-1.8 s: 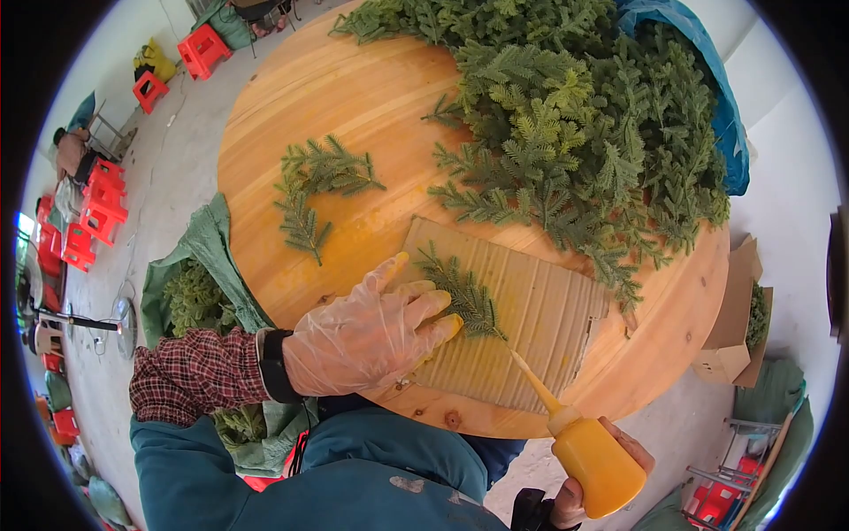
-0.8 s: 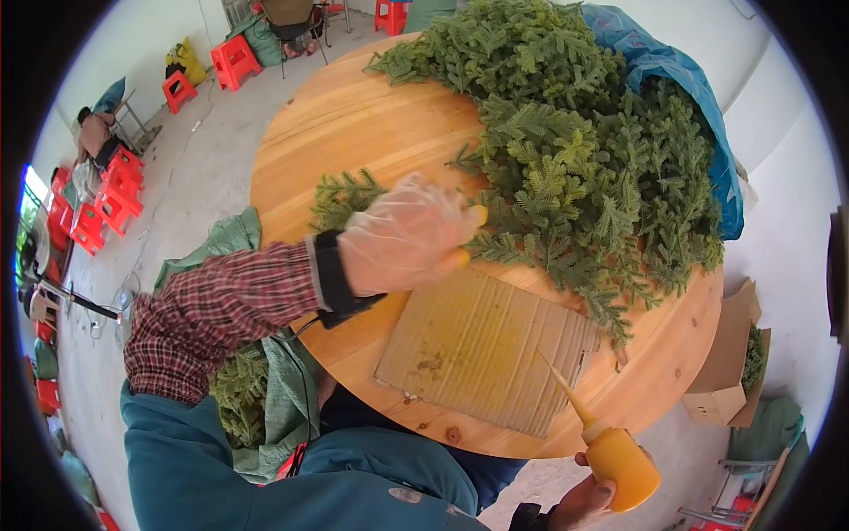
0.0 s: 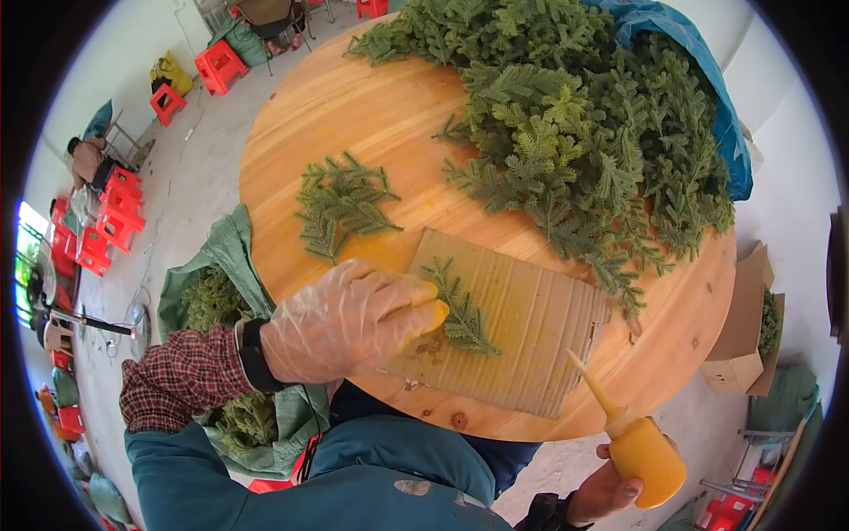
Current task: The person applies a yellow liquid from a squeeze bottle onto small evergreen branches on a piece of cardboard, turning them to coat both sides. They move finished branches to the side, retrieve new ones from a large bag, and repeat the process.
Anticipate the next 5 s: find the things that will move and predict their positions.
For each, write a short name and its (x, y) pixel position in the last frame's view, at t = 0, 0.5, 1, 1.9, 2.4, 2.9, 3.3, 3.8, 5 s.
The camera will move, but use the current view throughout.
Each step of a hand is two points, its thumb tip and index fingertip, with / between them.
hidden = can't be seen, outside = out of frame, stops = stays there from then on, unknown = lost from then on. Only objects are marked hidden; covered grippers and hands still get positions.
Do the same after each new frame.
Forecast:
yellow squeeze bottle: (645, 458) (574, 424) (559, 401) (586, 440) (603, 457) (631, 459) (635, 453) (633, 439) (633, 453)
small evergreen sprig: (459, 312) (456, 304) (459, 304) (462, 305) (467, 308) (469, 316) (460, 307) (387, 214) (387, 214)
small evergreen sprig: (483, 183) (483, 183) (483, 183) (483, 183) (483, 183) (483, 183) (483, 183) (483, 183) (488, 340)
left hand: (392, 348)/(436, 316) (420, 363)/(448, 329) unknown
right hand: (634, 487)/(656, 431) (534, 452)/(609, 398) (516, 428)/(594, 378) (561, 469)/(602, 406) (582, 483)/(615, 428) (611, 493)/(635, 431) (631, 476)/(656, 430) (627, 466)/(654, 423) (631, 480)/(656, 424)

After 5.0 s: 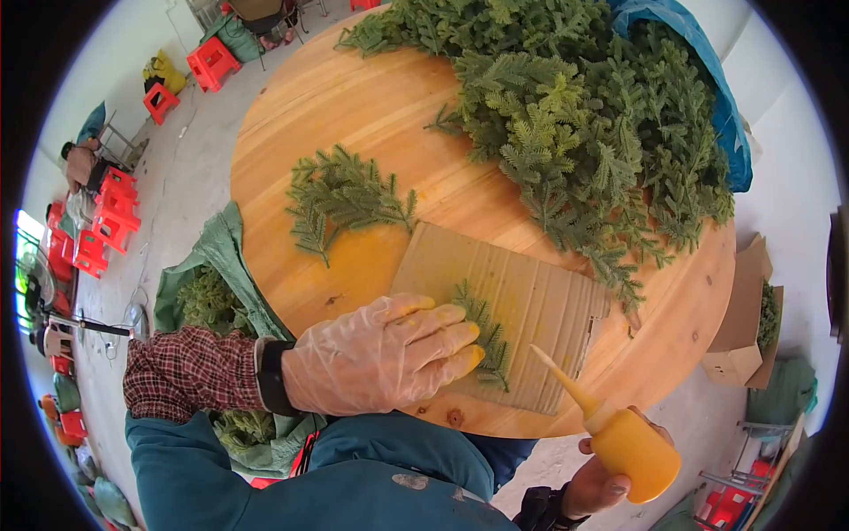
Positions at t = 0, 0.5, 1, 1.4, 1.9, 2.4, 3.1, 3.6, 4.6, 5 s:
yellow squeeze bottle: (633, 451) (585, 444) (577, 435) (582, 458) (590, 484) (600, 497) (641, 477) (640, 459) (645, 456) (648, 466)
small evergreen sprig: (483, 336) (487, 338) (487, 334) (487, 334) (487, 334) (488, 338) (492, 321) hidden hidden (382, 213)
small evergreen sprig: hidden hidden hidden hidden hidden hidden hidden hidden (563, 169) (481, 320)
left hand: (428, 374)/(465, 351) (434, 365)/(462, 340) (436, 364)/(463, 338) (436, 365)/(465, 337) (436, 369)/(468, 342) (439, 365)/(467, 342) (452, 350)/(499, 309) (523, 179)/(543, 170) (580, 143)/(570, 124) (495, 272)/(492, 252)
right hand: (630, 480)/(656, 421) (548, 480)/(616, 407) (536, 456)/(609, 413) (551, 485)/(611, 422) (556, 507)/(617, 452) (575, 527)/(611, 464) (635, 502)/(648, 450) (638, 484)/(650, 439) (641, 479)/(652, 436) (648, 489)/(656, 441)

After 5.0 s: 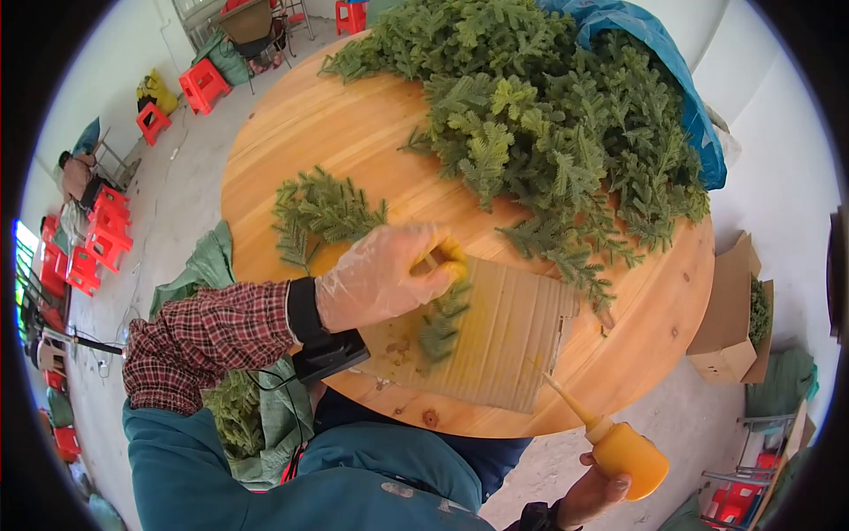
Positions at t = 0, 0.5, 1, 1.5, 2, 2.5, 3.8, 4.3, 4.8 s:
yellow squeeze bottle: (627, 458) (617, 455) (603, 453) (550, 449) (508, 428) (495, 432) (496, 496) (486, 492) (484, 490)
left hand: (454, 273)/(452, 256) (390, 322)/(410, 292) (437, 362)/(446, 311) (436, 356)/(425, 269) (436, 358)/(419, 262) unknown
right hand: (628, 480)/(636, 434) (617, 475)/(640, 434) (597, 480)/(629, 419) (505, 483)/(585, 410) (438, 450)/(551, 406) (431, 451)/(533, 412) (447, 506)/(543, 480) (434, 502)/(535, 476) (431, 493)/(531, 476)

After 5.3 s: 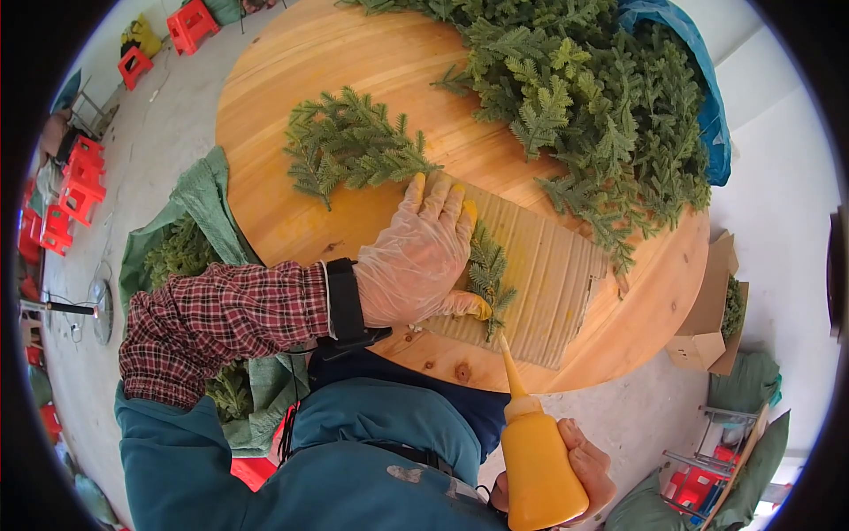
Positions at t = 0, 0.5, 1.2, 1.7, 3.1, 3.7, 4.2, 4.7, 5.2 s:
yellow squeeze bottle: (541, 466) (558, 481) (647, 423) (636, 411) (618, 406) (561, 368) (551, 371) (569, 400) (579, 427)
small evergreen sprig: (488, 271) (487, 272) (408, 155) (402, 128) stops
small evergreen sprig: hidden hidden hidden (628, 193) (517, 252) (498, 240) (494, 240) (500, 244) (504, 247)
right hand: (480, 479)/(572, 454) (531, 491)/(613, 456) (634, 448)/(647, 395) (629, 428)/(643, 396) (604, 437)/(638, 380) (491, 392)/(601, 351) (481, 388)/(591, 358) (506, 431)/(604, 384) (540, 453)/(611, 404)

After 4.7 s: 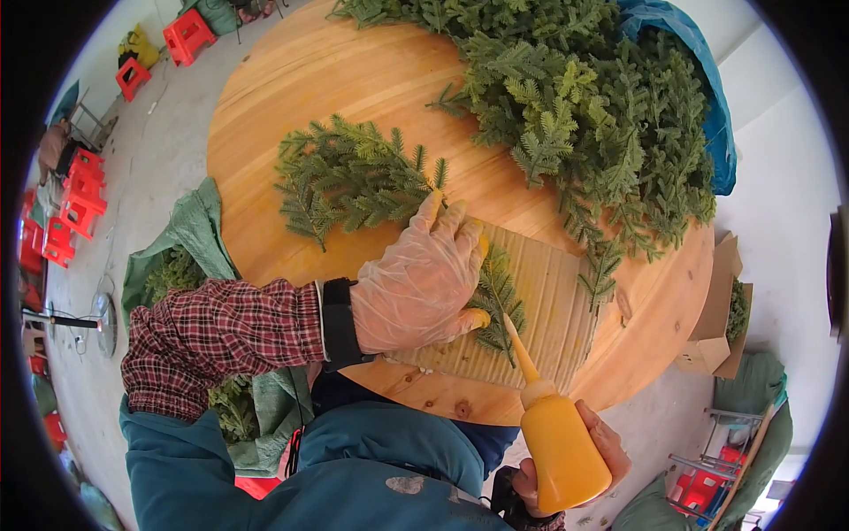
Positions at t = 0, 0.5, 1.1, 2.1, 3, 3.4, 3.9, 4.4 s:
yellow squeeze bottle: (562, 447) (574, 466) (587, 486) (602, 367) (616, 393) (626, 401) (637, 419) (618, 408)
small evergreen sprig: (497, 300) (501, 303) (506, 309) (387, 156) (400, 136) stops
small evergreen sprig: hidden hidden hidden hidden (566, 146) (568, 148) (503, 300) (498, 287)
left hand: (473, 319)/(467, 243) (475, 317)/(468, 241) (473, 313)/(473, 239) (377, 211)/(395, 171) (548, 173)/(519, 148) (570, 166)/(528, 167) (457, 337)/(421, 305) (456, 342)/(486, 303)
right hand: (501, 477)/(599, 430) (534, 492)/(608, 440) (552, 492)/(591, 452) (625, 390)/(612, 353) (635, 418)/(626, 382) (643, 428)/(638, 387) (654, 449)/(652, 404) (625, 441)/(621, 377)

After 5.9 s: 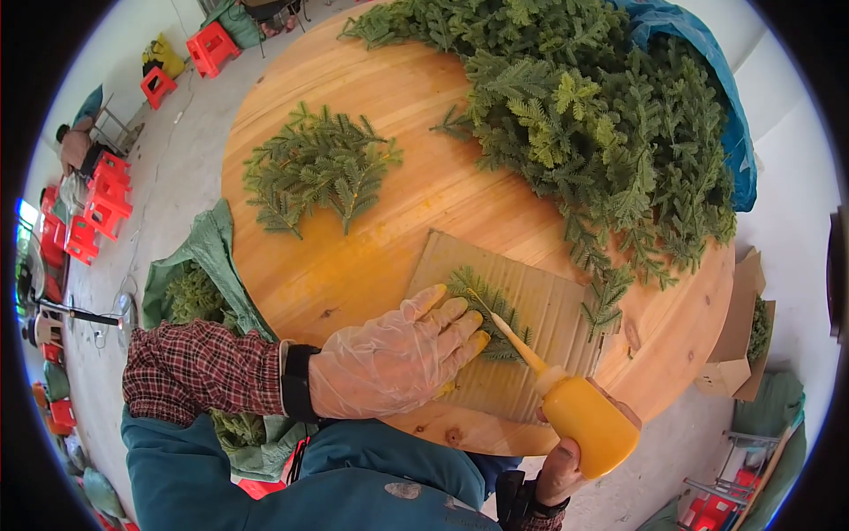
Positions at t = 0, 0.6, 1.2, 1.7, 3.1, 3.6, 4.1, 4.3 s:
yellow squeeze bottle: (588, 422) (600, 455) (611, 477) (631, 470) (639, 462) (618, 475) (572, 464) (563, 455)
small evergreen sprig: (488, 313) (489, 312) (490, 313) (499, 328) (406, 231) stops
small evergreen sprig: (586, 243) (586, 243) (586, 243) (586, 243) (473, 340) (468, 346) (462, 338) (464, 338)
left hand: (438, 370)/(472, 332) (439, 376)/(473, 336) (437, 385)/(475, 338) (473, 336)/(509, 304) (435, 413)/(431, 398) (418, 395)/(449, 359) (402, 389)/(440, 340) (409, 377)/(437, 342)
right hand: (563, 445)/(602, 399) (578, 478)/(607, 428) (593, 497)/(629, 451) (633, 493)/(644, 453) (643, 486)/(650, 447) (625, 505)/(645, 452) (536, 503)/(600, 424) (521, 487)/(591, 422)

